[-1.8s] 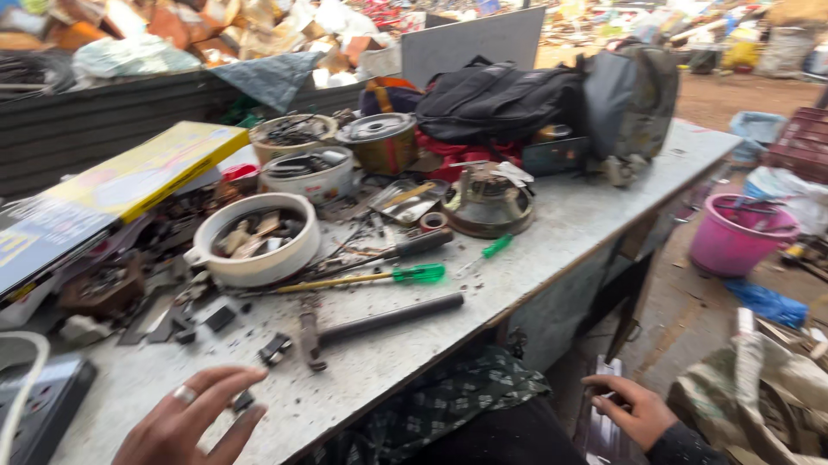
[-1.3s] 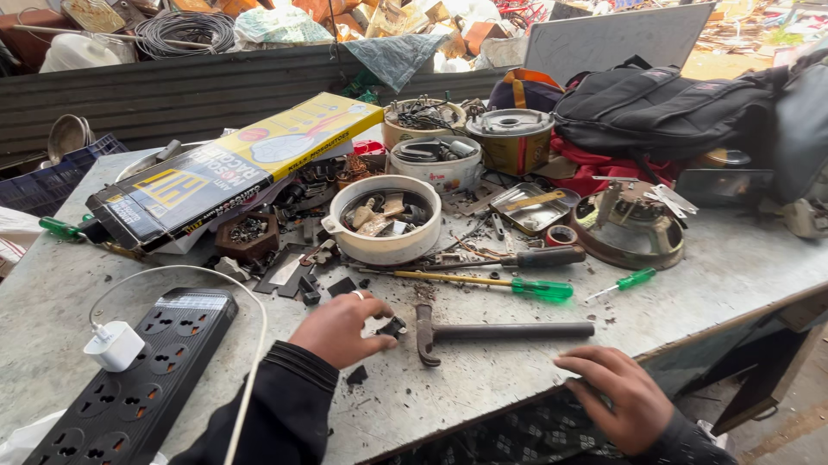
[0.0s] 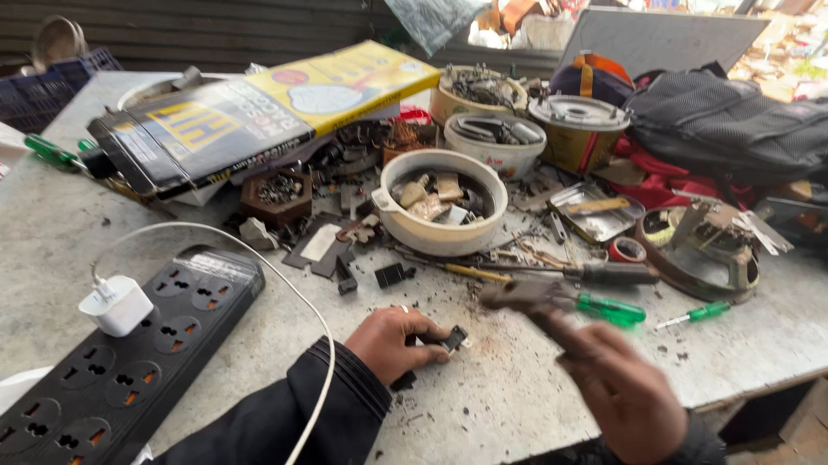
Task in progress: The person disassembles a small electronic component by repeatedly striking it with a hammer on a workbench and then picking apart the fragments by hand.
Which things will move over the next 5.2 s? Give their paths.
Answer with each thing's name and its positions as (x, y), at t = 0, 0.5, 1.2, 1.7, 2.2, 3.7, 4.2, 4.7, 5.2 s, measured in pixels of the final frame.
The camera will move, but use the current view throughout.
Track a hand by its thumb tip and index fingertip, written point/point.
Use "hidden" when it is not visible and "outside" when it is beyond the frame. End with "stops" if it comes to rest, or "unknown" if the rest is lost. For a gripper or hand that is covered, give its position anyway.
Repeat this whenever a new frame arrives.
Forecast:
claw hammer with dark handle: (569, 338) (548, 368) (550, 375) (552, 379) (591, 358) (620, 400) (568, 397) (562, 407) (603, 392)
small black electronic component: (454, 340) (441, 340) (452, 354) (456, 352) (455, 348) (463, 355) (446, 350) (444, 356) (469, 357)
left hand: (446, 357)/(446, 332) (443, 362)/(446, 331) (452, 380)/(464, 351) (455, 377)/(460, 366) (454, 373)/(459, 364) (468, 375)/(462, 354) (446, 367)/(452, 343) (451, 369)/(455, 337) (468, 381)/(472, 350)
right hand: (568, 369)/(557, 322) (545, 387)/(531, 328) (547, 398)/(532, 337) (553, 404)/(532, 338) (568, 383)/(561, 325) (605, 424)/(605, 375) (567, 424)/(557, 369) (563, 435)/(551, 377) (600, 421)/(589, 366)

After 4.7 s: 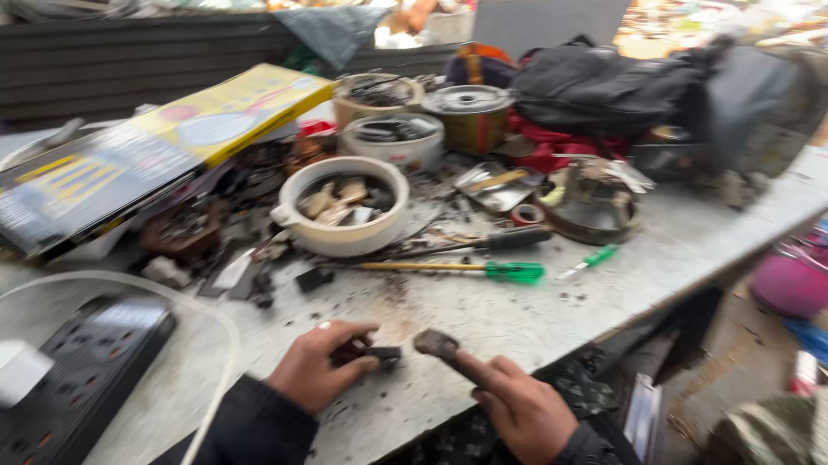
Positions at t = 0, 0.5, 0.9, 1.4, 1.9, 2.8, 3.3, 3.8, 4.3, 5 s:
claw hammer with dark handle: (479, 375) (499, 352) (499, 330) (497, 341) (486, 357) (526, 325) (477, 362) (493, 327) (490, 316) (494, 325)
small black electronic component: (382, 354) (393, 351) (394, 347) (397, 350) (399, 359) (396, 351) (390, 355) stops
left hand: (372, 365)/(373, 333) (385, 371)/(387, 342) (385, 369)/(383, 347) (388, 375)/(386, 355) (390, 375)/(387, 356) (385, 373)/(384, 352) (384, 372)/(380, 353) (397, 374)/(385, 343) (387, 364)/(384, 344) (386, 376)/(398, 340)
right hand: (484, 401)/(463, 350) (501, 379)/(482, 331) (498, 359)/(479, 309) (489, 378)/(475, 334) (498, 379)/(479, 346) (499, 362)/(487, 338) (485, 373)/(471, 352) (494, 345)/(491, 306) (493, 334)/(488, 300) (528, 354)/(524, 321)

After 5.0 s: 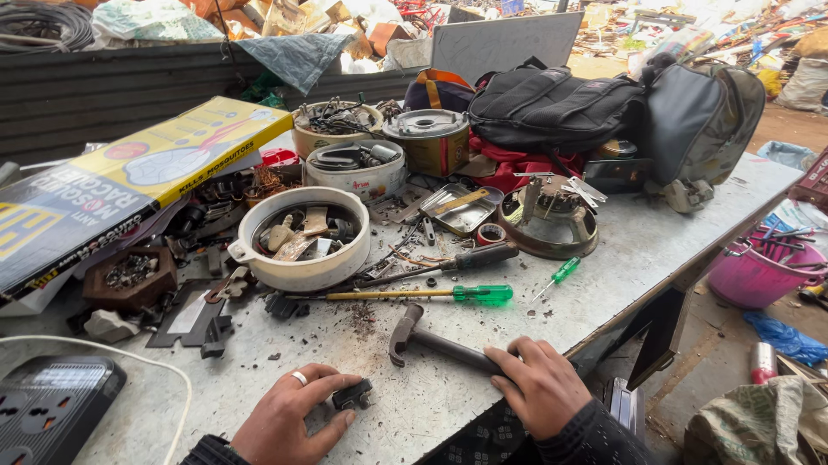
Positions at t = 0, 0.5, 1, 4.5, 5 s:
claw hammer with dark handle: (459, 354) (468, 368) (465, 368) hidden (441, 407)
left hand: (349, 418)/(360, 378) (346, 414)/(354, 382) (348, 416)/(343, 376) (354, 416)/(350, 389) (349, 420)/(343, 397)
right hand: (494, 381)/(488, 347) (528, 433)/(517, 377) (516, 424)/(499, 362) unknown

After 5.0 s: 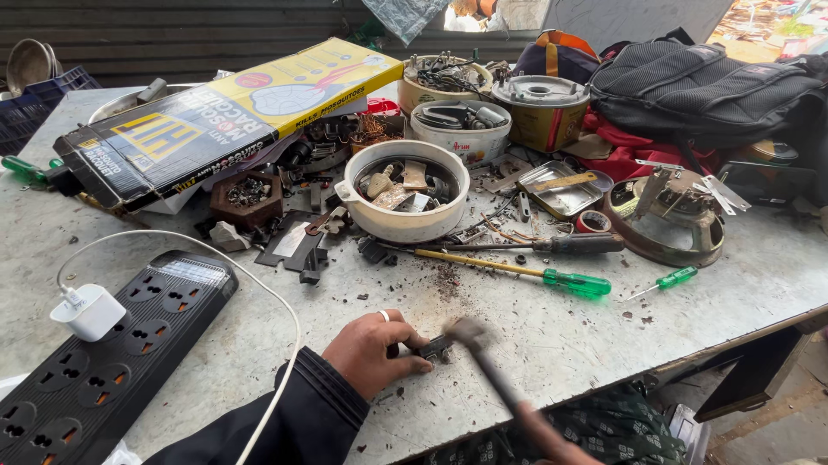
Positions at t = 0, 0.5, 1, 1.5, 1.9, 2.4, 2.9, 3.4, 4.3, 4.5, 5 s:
claw hammer with dark handle: (498, 384) (511, 391) (567, 373) (519, 378) (527, 375) (536, 383) (536, 386) (527, 382) (515, 384) (507, 382) (517, 379)
small black electronic component: (436, 346) (430, 304) (422, 293) (415, 284) (441, 371) (440, 367) (439, 359) (441, 358) (426, 351) stops
left hand: (427, 371)/(423, 350) (426, 366)/(416, 353) (425, 324)/(431, 292) (416, 294)/(422, 268) (438, 392)/(453, 349) (433, 381)/(426, 354) (430, 375)/(420, 347) (432, 376)/(421, 345) (413, 359)/(430, 327) (416, 367)/(427, 329) (427, 376)/(433, 350)
right hand: (583, 451)/(580, 412) (594, 456)/(590, 408) (588, 442)/(595, 389) (551, 444)/(544, 398) (558, 449)/(552, 393) (573, 451)/(576, 403) (576, 456)/(576, 410) outside/(570, 425) (548, 456)/(541, 397) (541, 454)/(532, 398) (545, 454)/(544, 398)

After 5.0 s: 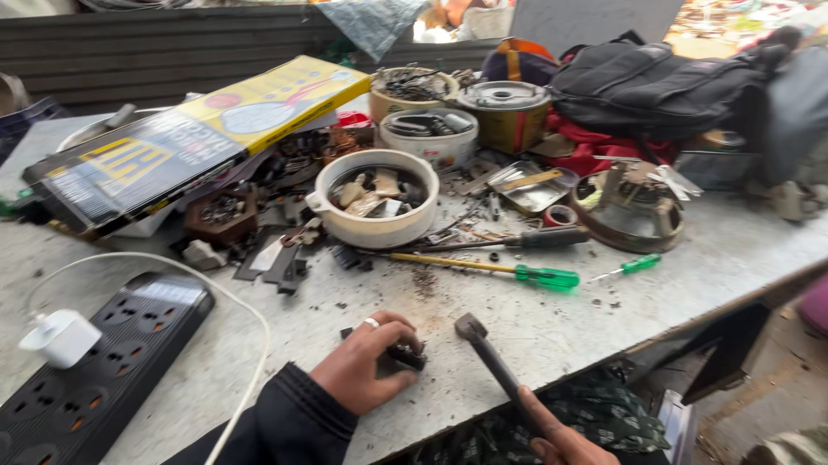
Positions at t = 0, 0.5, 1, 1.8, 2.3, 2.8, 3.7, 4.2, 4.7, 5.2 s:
claw hammer with dark handle: (502, 375) (507, 376) (509, 377) (507, 376) (537, 356) (568, 335) (584, 337) (652, 325) (667, 312) (516, 375)
small black electronic component: (404, 358) (407, 360) (404, 354) (407, 342) stops
left hand: (407, 376)/(412, 351) (404, 373)/(416, 335) (398, 365)/(396, 345) (404, 356)/(405, 334) (396, 360)/(403, 333) (392, 356)/(397, 329) (396, 361)/(399, 334) stops

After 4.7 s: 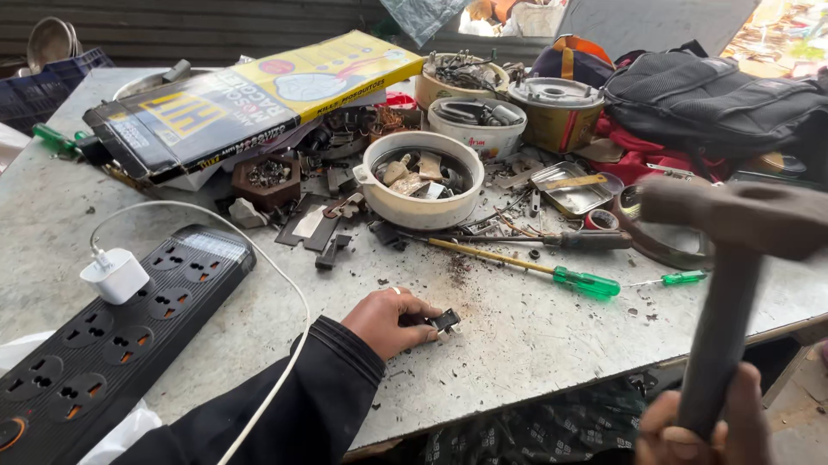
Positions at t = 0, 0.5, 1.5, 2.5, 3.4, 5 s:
claw hammer with dark handle: (719, 329) (542, 374) (532, 382) (532, 382) (530, 379) (527, 374)
small black electronic component: (445, 320) (445, 320) (458, 337) (458, 326) (446, 329) (447, 325)
left hand: (434, 340)/(438, 316) (436, 338)/(441, 316) (444, 352)/(442, 335) (445, 342)/(447, 332) (442, 347)/(437, 325) (438, 340)/(434, 317)
right hand: (585, 434)/(584, 374) (569, 441)/(568, 394) (554, 449)/(554, 399) (557, 450)/(556, 400) (563, 449)/(558, 397) (543, 441)/(544, 390)

